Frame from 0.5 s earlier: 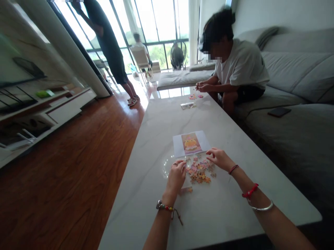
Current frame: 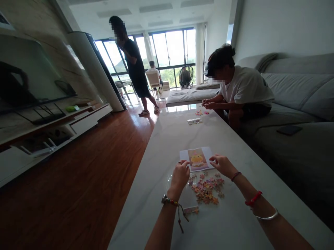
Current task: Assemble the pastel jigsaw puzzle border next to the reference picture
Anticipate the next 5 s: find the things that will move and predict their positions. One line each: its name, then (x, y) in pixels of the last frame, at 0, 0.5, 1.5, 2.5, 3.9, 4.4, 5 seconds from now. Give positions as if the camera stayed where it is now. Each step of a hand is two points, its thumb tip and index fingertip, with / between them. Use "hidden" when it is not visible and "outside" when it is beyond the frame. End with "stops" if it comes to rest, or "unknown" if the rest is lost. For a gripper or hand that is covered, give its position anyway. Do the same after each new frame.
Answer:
left hand: (187, 168)/(191, 164) (194, 203)/(198, 197) (190, 198)/(194, 193) (189, 198)/(193, 193) (190, 198)/(194, 192) (202, 204)/(205, 194) (208, 205)/(208, 192)
right hand: (211, 163)/(209, 163) (226, 190)/(225, 192) (210, 180)/(209, 178) (223, 179)/(220, 175) (210, 190)/(208, 187) (215, 183)/(214, 186) (222, 180)/(223, 183)

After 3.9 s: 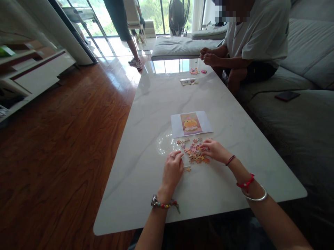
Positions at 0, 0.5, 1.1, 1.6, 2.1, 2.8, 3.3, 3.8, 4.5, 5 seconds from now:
joined strip of puzzle border pieces: (187, 169) (187, 169) (187, 169) (187, 169) (187, 169) (188, 169) (180, 171) stops
pastel puzzle edge piece: hidden hidden hidden hidden hidden (199, 149) (191, 168) stops
left hand: (181, 160)/(186, 155) (193, 164)/(196, 156) (198, 165)/(200, 154) (202, 163)/(203, 151) (205, 162)/(204, 151) (187, 177)/(190, 168) (186, 183)/(189, 172) (188, 182)/(190, 170) (187, 182)/(188, 170) (186, 184)/(188, 171)
right hand: (202, 152)/(199, 149) (207, 146)/(206, 149) (214, 143)/(214, 146) (211, 147)/(211, 145) (210, 145)/(209, 144) (200, 151)/(200, 150) (192, 170)/(193, 172) (192, 173)/(190, 174) stops

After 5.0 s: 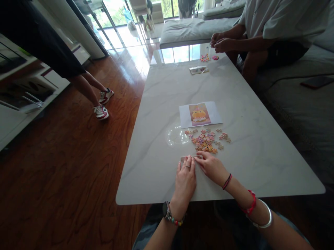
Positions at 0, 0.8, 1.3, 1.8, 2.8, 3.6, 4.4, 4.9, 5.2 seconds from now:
pale green puzzle piece: hidden hidden hidden hidden (204, 139) (200, 159) (199, 159) stops
left hand: (192, 170)/(195, 159) (192, 171)/(194, 159) (193, 170)/(194, 159) (194, 170)/(197, 158) (188, 161)/(191, 155) (193, 168)/(197, 159) (192, 168)/(197, 159) (195, 166)/(198, 161) (190, 166)/(194, 160)
right hand: (198, 163)/(194, 161) (197, 159)/(195, 161) (199, 157)/(200, 158) (199, 157)/(199, 159) (203, 145)/(202, 141) (201, 157)/(202, 160) (201, 158)/(203, 163) (199, 159)/(200, 161) (213, 144)/(211, 140)

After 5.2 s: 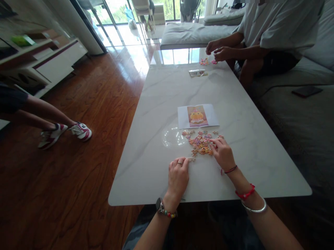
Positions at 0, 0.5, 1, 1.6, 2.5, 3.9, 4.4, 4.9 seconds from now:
pale green puzzle piece: hidden hidden hidden hidden hidden (210, 135) (209, 138) (204, 156)
left hand: (186, 167)/(190, 162) (193, 170)/(196, 161) (189, 168)/(193, 160) (188, 172)/(192, 163) (188, 170)/(193, 161) (188, 169)/(192, 161) (187, 168)/(191, 159) (191, 174)/(195, 163)
right hand: (210, 146)/(208, 142) (217, 134)/(214, 131) (206, 132)/(205, 131) (205, 132)/(204, 131) (216, 139)/(215, 138) (211, 136)/(211, 137) (208, 142)/(209, 140) (205, 157)/(205, 154)

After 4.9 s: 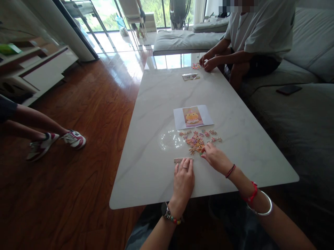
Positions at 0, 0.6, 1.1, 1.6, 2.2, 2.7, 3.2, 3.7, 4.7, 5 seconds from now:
pale green puzzle piece: (201, 154) (197, 161) (195, 165) (195, 162) (195, 162) (195, 162) (194, 158) stops
left hand: (191, 171)/(194, 161) (192, 176)/(193, 164) (192, 175)/(193, 163) (191, 175)/(194, 163) (192, 175)/(195, 163) (182, 170)/(186, 162) (176, 173)/(179, 162) stops
right hand: (202, 155)/(203, 152) (199, 164)/(195, 162) (197, 164)/(192, 162) (197, 164)/(192, 161) (197, 166)/(191, 165) (230, 144)/(227, 143) (221, 142)/(220, 141) (221, 146)/(221, 144) (216, 150)/(216, 150) (219, 153)/(219, 153)

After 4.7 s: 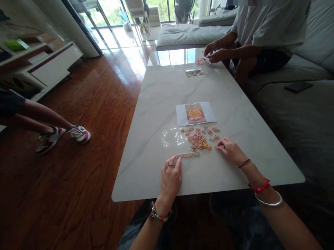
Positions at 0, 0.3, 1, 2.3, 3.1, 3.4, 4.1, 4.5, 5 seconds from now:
left hand: (178, 168)/(181, 157) (178, 168)/(181, 157) (178, 168)/(182, 156) (184, 142)/(187, 134) (179, 133)/(181, 126) (178, 133)/(180, 125) (181, 169)/(184, 160) (190, 164)/(195, 156) (193, 163)/(198, 155)
right hand: (218, 147)/(218, 148) (220, 150)/(220, 150) (226, 143)/(225, 143) (221, 127)/(218, 126) (216, 123)/(214, 122) (217, 123)/(214, 122) (225, 144)/(223, 141) (220, 143)/(220, 140) (204, 156)/(204, 155)

